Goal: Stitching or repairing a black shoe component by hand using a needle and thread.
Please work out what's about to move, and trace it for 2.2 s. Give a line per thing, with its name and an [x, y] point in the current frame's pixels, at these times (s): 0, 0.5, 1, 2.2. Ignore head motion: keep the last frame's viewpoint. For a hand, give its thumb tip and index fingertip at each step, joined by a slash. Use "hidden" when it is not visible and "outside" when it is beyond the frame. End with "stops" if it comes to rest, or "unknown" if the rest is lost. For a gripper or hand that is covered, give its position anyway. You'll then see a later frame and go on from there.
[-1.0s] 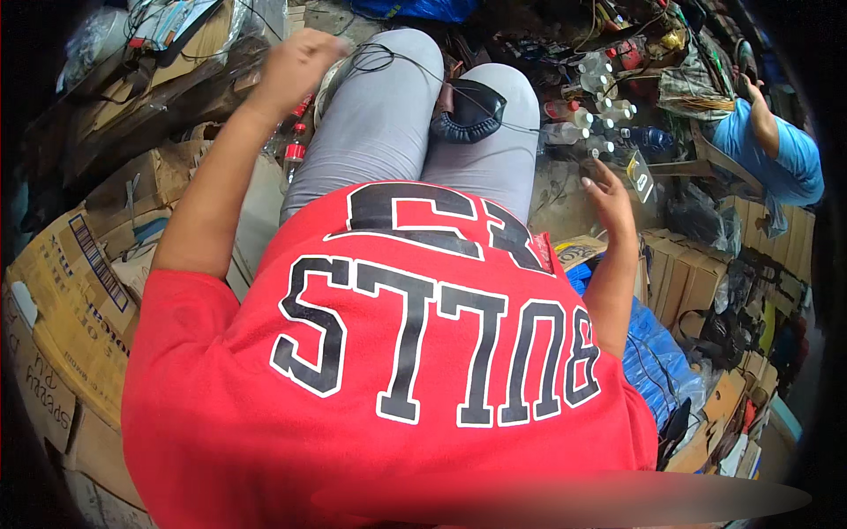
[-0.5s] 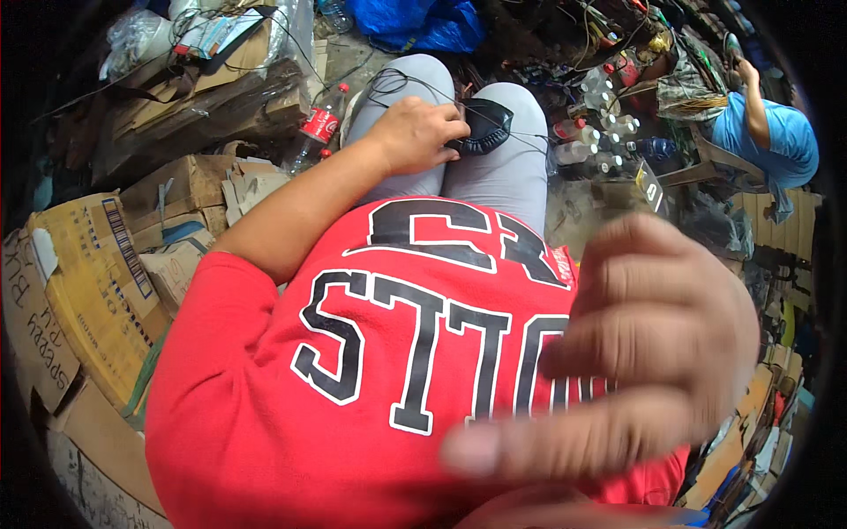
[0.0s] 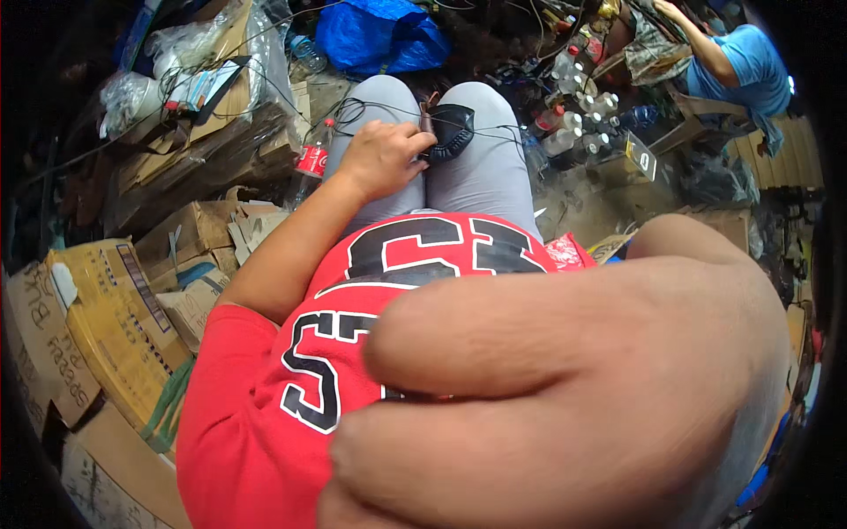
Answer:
black shoe piece: [449, 132] [455, 131] [462, 138] [476, 128]
black thread: [352, 111] [352, 111] [361, 111] [398, 87]
left hand: [425, 165]/[433, 143] [435, 168]/[438, 147] [442, 171]/[442, 151] [467, 151]/[458, 136]
right hand: [452, 483]/[355, 499] [588, 222]/[556, 191] [468, 138]/[484, 136] [514, 157]/[535, 165]

